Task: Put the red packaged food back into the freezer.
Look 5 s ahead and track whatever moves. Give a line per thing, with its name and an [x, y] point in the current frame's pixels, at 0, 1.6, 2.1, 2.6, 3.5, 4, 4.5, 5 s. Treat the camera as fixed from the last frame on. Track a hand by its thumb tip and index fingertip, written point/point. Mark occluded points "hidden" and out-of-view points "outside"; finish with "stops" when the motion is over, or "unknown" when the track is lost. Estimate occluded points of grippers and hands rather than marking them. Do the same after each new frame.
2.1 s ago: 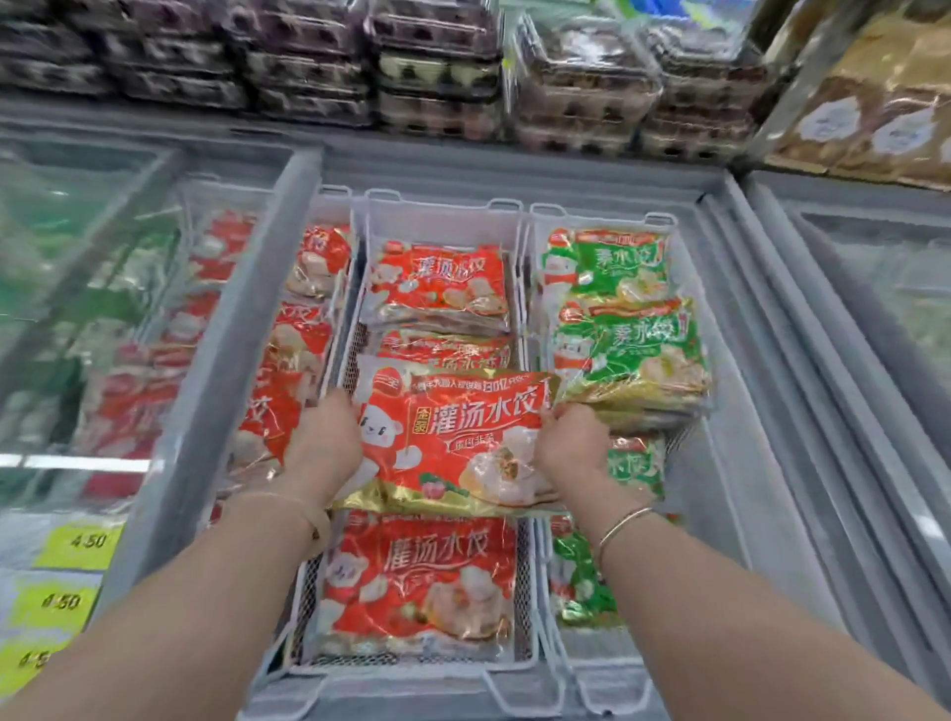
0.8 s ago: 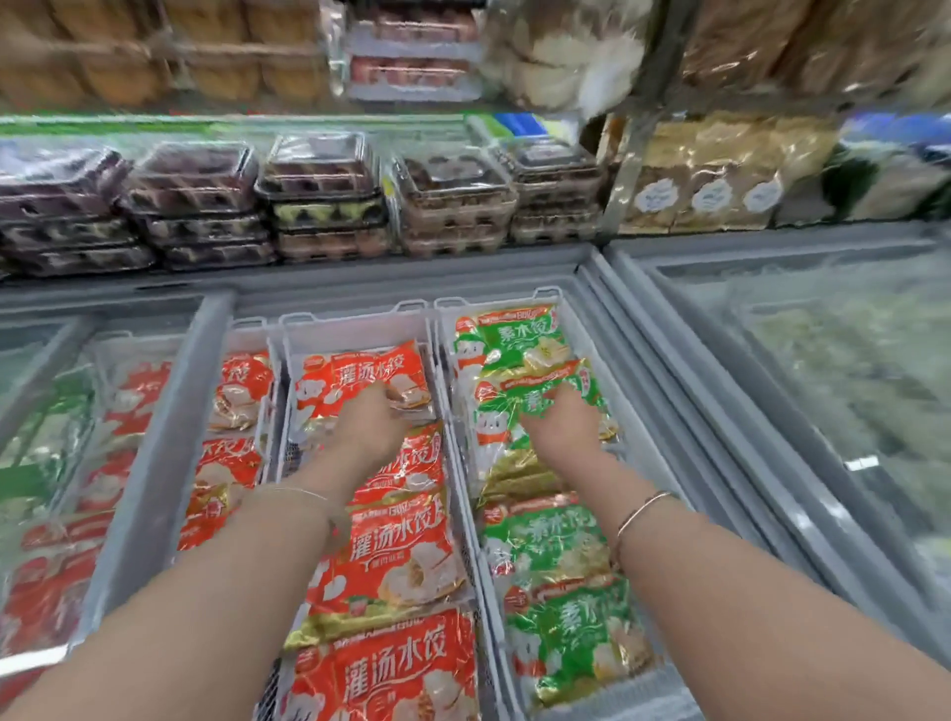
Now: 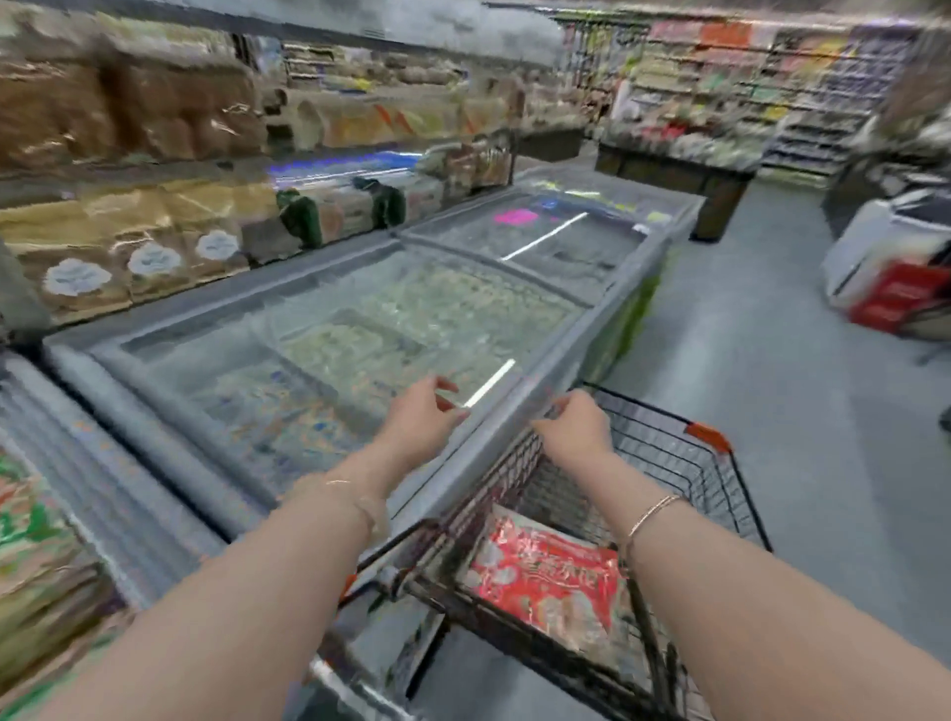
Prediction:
red dumpling bag with silver edge: [547, 580] [559, 589] [581, 570] [569, 415] outside outside outside outside
left hand: [468, 410]/[454, 393] [498, 545]/[485, 543] [525, 549]/[530, 563] [473, 402]/[468, 404] unknown
right hand: [536, 414]/[554, 405] [614, 611]/[617, 621] [648, 581]/[641, 582] [641, 413]/[634, 417] outside outside outside outside

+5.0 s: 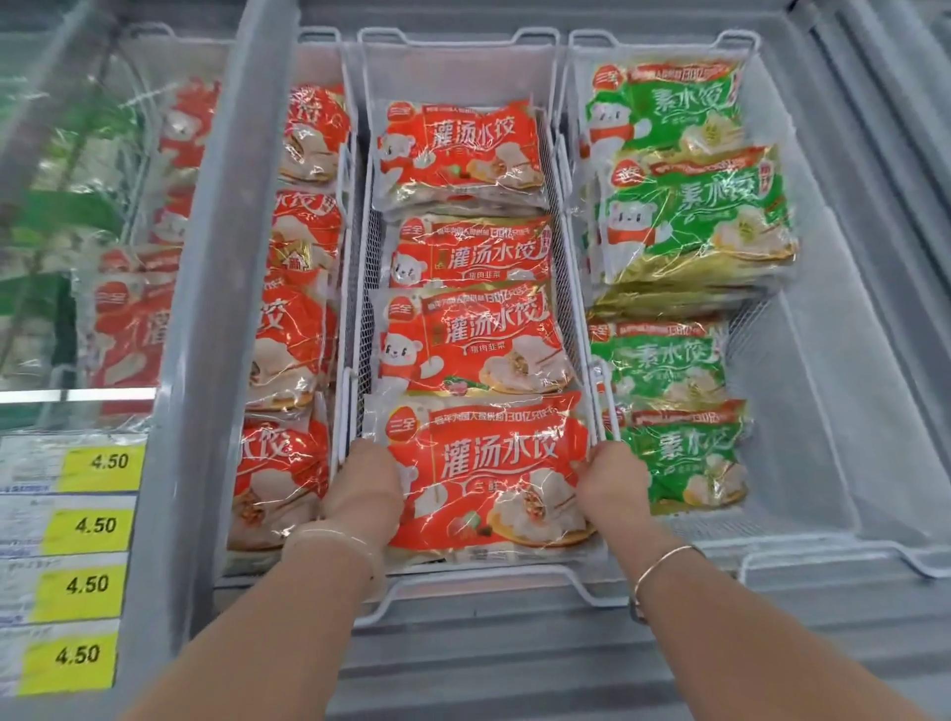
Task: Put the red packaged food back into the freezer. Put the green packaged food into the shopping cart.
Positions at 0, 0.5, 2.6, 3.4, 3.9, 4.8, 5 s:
red dumpling bag with silver edge: [483, 473] [461, 456] stops
green dumpling bag: hidden hidden outside outside hidden [790, 368] [737, 377]
left hand: [376, 479]/[360, 459] [464, 328]/[471, 284] outside outside outside [657, 336]/[677, 353] [635, 355]/[643, 376]
right hand: [584, 463]/[588, 467] [695, 359]/[699, 382] outside outside outside [892, 359]/[863, 359] [817, 365]/[806, 368]

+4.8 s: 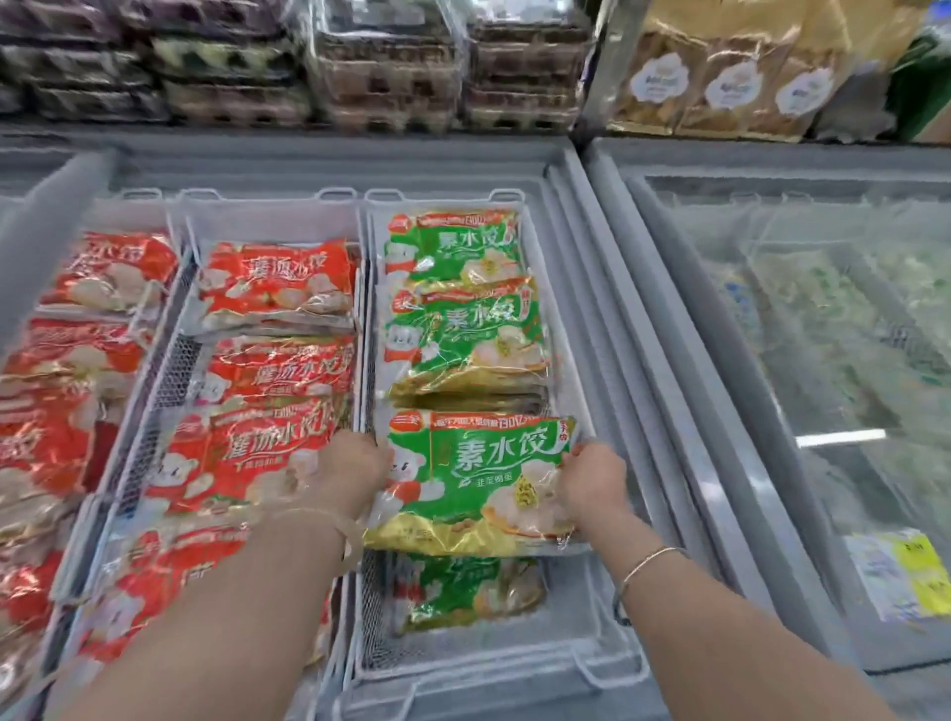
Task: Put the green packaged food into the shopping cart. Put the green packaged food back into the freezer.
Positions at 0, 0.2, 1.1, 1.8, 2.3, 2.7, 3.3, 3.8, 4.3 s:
green dumpling bag: [475, 482] [464, 485] [465, 457] hidden hidden hidden hidden hidden hidden
left hand: [381, 452]/[378, 471] [388, 467]/[385, 489] [397, 434]/[397, 434] outside outside outside outside outside outside
right hand: [578, 467]/[568, 465] [545, 470]/[548, 472] [534, 437]/[542, 412] outside outside outside outside outside outside

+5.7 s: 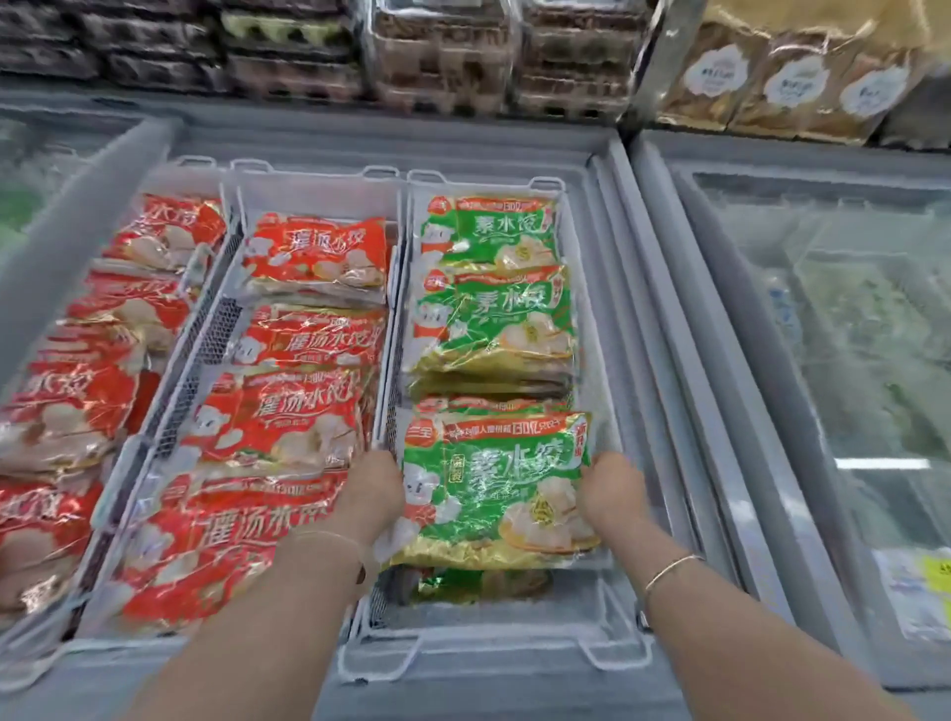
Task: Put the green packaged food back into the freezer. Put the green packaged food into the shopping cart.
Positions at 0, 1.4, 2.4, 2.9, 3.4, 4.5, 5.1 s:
green dumpling bag: [493, 488] [492, 558] stops
green dumpling bag: outside outside outside outside outside outside [822, 448]
left hand: [378, 472]/[390, 490] [518, 366]/[517, 365] outside outside outside outside [670, 341]/[674, 362]
right hand: [594, 474]/[590, 473] [648, 398]/[647, 416] outside outside outside outside outside

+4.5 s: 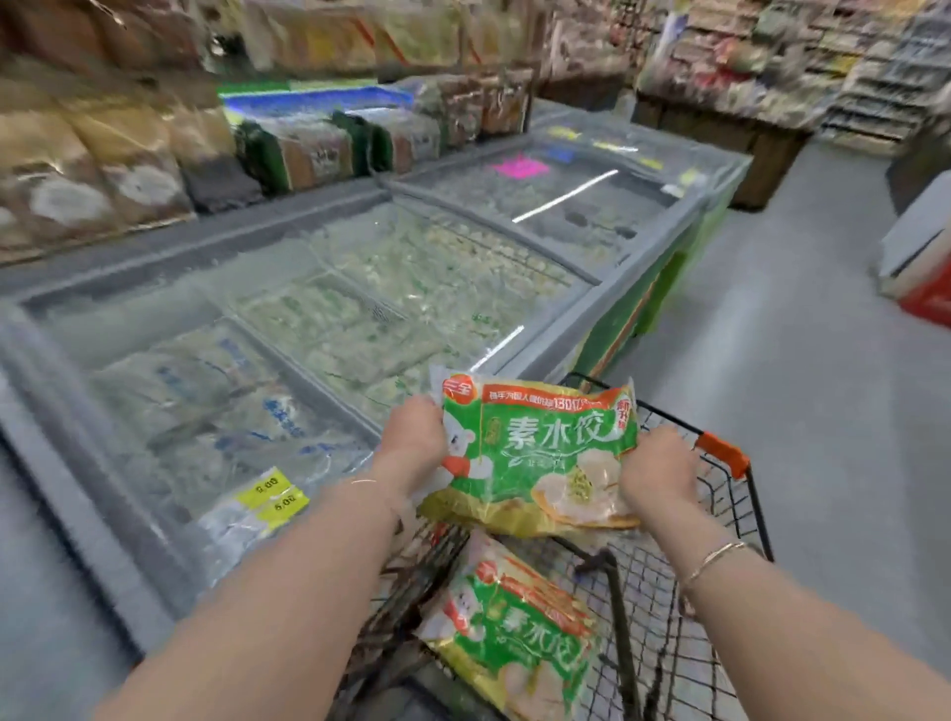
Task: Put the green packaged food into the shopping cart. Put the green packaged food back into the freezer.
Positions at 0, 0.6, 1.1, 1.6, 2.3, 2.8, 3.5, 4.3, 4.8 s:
green dumpling bag: [532, 453] outside outside outside outside stops
left hand: [427, 414]/[430, 424] outside unknown
right hand: [647, 451]/[636, 454] [64, 468]/[93, 461] unknown

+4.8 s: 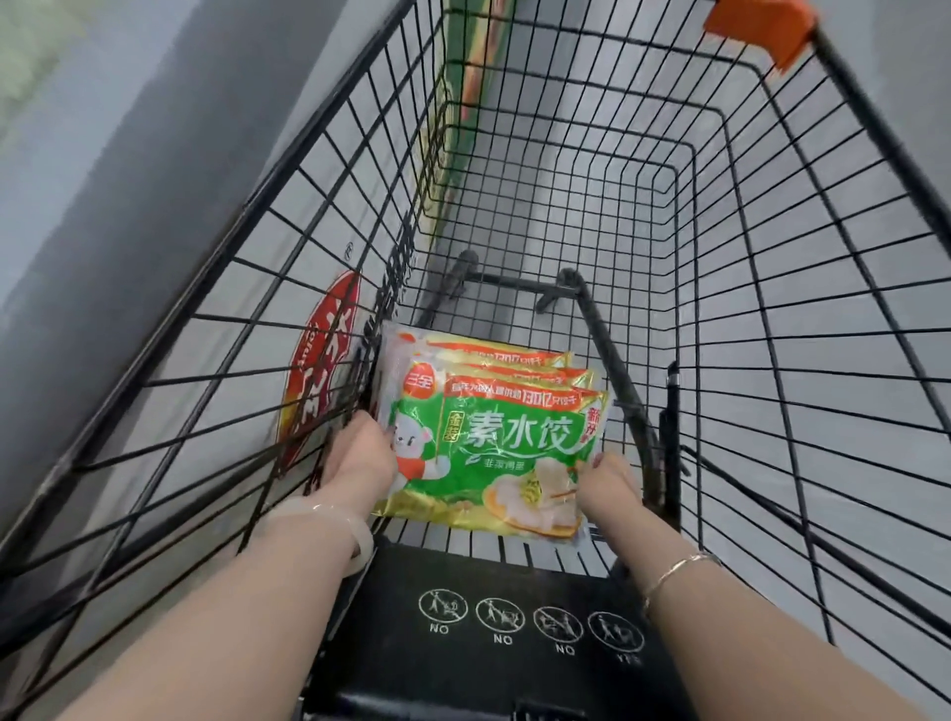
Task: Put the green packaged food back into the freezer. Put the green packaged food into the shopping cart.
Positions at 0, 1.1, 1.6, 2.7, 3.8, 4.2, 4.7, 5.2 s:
green dumpling bag: [490, 453] hidden hidden outside hidden hidden hidden hidden

